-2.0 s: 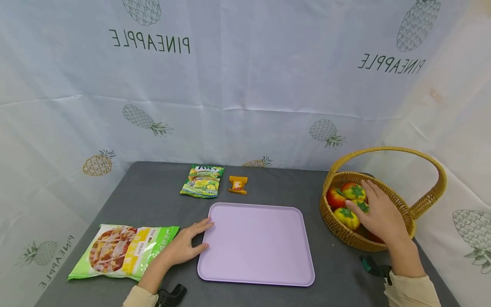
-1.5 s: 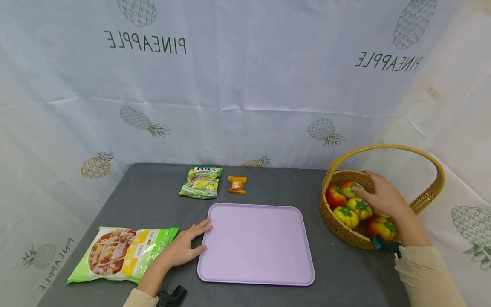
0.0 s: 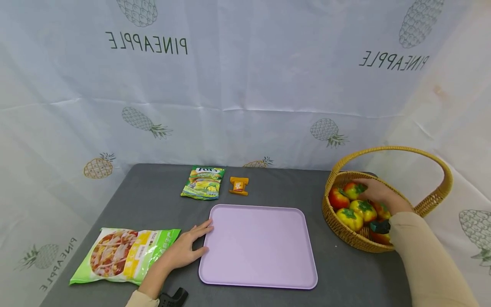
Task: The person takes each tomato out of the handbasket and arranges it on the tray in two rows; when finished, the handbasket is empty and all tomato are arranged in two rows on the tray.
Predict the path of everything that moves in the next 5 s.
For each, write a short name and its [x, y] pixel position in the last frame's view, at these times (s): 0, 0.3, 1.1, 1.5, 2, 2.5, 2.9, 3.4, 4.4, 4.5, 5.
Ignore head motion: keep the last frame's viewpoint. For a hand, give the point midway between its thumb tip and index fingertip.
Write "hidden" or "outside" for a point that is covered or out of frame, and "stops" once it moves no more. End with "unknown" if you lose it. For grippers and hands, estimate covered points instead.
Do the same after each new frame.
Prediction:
yellow-red tomato: [354, 191] [354, 191] [353, 191] [355, 186] [358, 184] [362, 192] [356, 199] [324, 205] [260, 212] [255, 212] [243, 213]
right hand: [357, 190] [355, 190] [354, 189] [354, 184] [359, 179] [363, 187] [358, 195] [324, 203] [257, 211] [253, 211] [239, 212]

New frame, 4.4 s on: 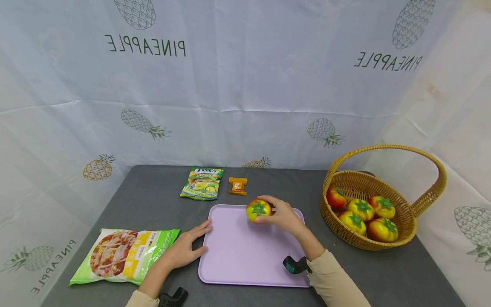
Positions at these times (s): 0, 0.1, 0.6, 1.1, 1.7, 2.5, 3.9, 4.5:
yellow-red tomato: [259, 211] [254, 211] [242, 213] [231, 212] stops
right hand: [256, 210] [251, 210] [238, 212] [228, 211] [226, 210] [231, 211] [311, 201] [347, 188]

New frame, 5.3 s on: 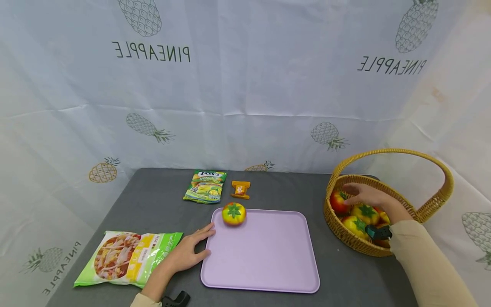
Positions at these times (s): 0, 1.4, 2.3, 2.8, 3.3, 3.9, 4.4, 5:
yellow-red tomato: [341, 202] [344, 197] [343, 199] [320, 208] [288, 216] [266, 215] [261, 215] [260, 215]
right hand: [345, 196] [344, 196] [345, 198] [321, 207] [288, 215] [264, 214] [258, 214] [257, 213]

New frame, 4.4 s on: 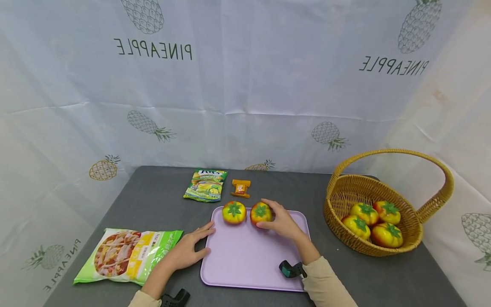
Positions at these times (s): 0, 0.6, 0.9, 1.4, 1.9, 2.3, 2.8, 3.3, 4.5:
right hand: [258, 213] [257, 213] [258, 213] [261, 212] [275, 211] [296, 209] [335, 201] [371, 189] [388, 196]

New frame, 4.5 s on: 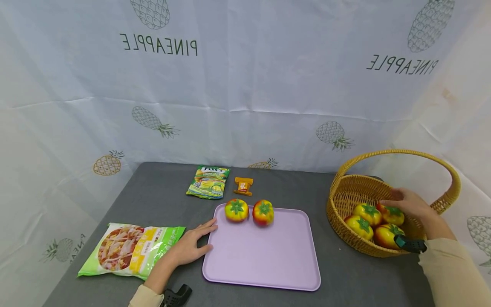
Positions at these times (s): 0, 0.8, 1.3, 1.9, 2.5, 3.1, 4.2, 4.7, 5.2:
yellow-red tomato: [391, 213] [391, 213] [390, 210] [389, 207] [385, 195] [374, 199] [320, 213] [301, 216] [294, 216]
right hand: [392, 197] [394, 209] unknown

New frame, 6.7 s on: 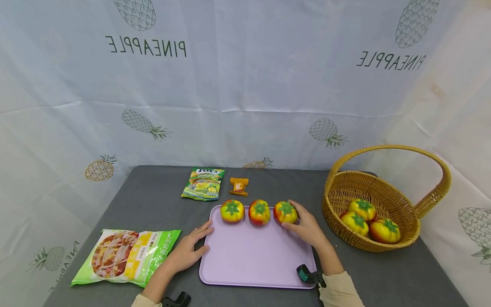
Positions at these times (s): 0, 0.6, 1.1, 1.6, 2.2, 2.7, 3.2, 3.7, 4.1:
right hand: [286, 214] [288, 213] [294, 209] [317, 203] [368, 189] [372, 185] [366, 198] [364, 206] [364, 209]

